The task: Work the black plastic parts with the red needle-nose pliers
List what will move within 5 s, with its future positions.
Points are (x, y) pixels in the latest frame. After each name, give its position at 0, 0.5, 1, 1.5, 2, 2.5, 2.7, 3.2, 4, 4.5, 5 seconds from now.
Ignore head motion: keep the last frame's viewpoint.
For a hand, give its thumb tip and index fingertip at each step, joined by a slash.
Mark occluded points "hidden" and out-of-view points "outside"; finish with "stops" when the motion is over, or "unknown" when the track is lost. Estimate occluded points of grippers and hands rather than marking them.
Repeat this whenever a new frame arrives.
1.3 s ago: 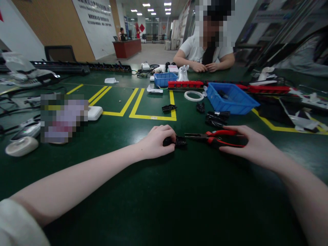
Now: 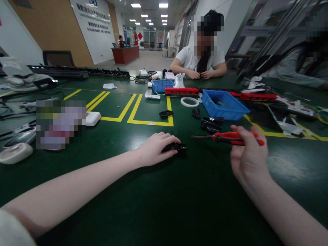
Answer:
red needle-nose pliers: (225, 138) (225, 141) (221, 139) (229, 138) (221, 147) (219, 147) (217, 147) (213, 148) (214, 148) (213, 149) (212, 150)
left hand: (176, 152)/(180, 145) (177, 151)/(180, 148) (176, 149)/(177, 148) (178, 152)/(182, 143) (179, 155)/(185, 146) (179, 157)/(182, 149) (179, 157)/(184, 146) (179, 156)/(185, 144) (180, 158)/(185, 146) stops
right hand: (234, 128)/(253, 126) (229, 131)/(259, 119) (220, 130)/(227, 126) (235, 128)/(236, 129) (230, 137)/(228, 136) (227, 135)/(229, 135) (224, 136)/(227, 135) (220, 136)/(222, 137) (223, 134)/(222, 137) (215, 141)/(222, 137) (214, 143)/(222, 137)

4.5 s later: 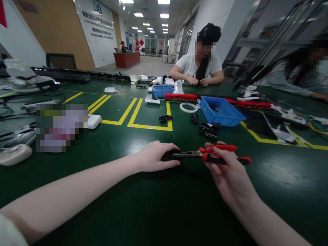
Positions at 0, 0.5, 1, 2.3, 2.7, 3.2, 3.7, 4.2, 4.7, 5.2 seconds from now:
red needle-nose pliers: (210, 154) (209, 155) (210, 155) (211, 156) (209, 156) (217, 156) (209, 157) (210, 157) (208, 158) (213, 156)
right hand: (212, 147)/(218, 143) (211, 149)/(218, 143) (212, 148)/(218, 143) (216, 148)/(220, 144) (214, 147)/(218, 145) (226, 145)/(225, 142) (215, 147)/(218, 144) (213, 151)/(218, 146) (211, 153)/(217, 147) (217, 149)/(221, 145)

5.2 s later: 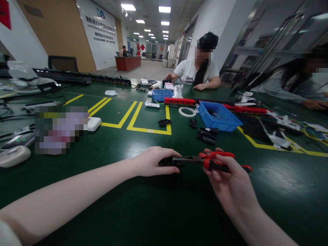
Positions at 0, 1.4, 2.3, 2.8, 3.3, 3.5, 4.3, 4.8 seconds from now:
red needle-nose pliers: (210, 161) (204, 163) (202, 162) (207, 160) (209, 160) (208, 161) (209, 161) (206, 162)
right hand: (214, 154)/(218, 149) (207, 157)/(211, 151) (204, 157)/(209, 150) (213, 154)/(213, 145) (215, 155)/(212, 146) (214, 153)/(213, 147) (212, 155)/(216, 149) (209, 156)/(213, 150)

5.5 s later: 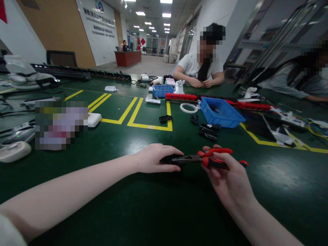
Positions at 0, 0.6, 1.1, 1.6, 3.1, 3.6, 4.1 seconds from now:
left hand: (179, 170)/(184, 157) (179, 170)/(184, 157) (179, 170)/(185, 156) (179, 171)/(185, 156) (180, 172)/(185, 158) (181, 170)/(169, 159) (180, 171)/(166, 162)

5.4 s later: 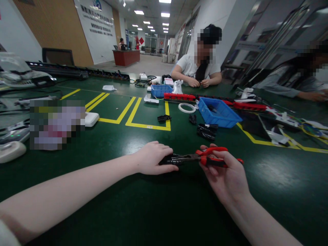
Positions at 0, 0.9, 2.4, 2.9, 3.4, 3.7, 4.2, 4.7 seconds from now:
left hand: (178, 170)/(169, 161) (179, 170)/(173, 160) (178, 172)/(177, 160) (178, 172)/(175, 161) stops

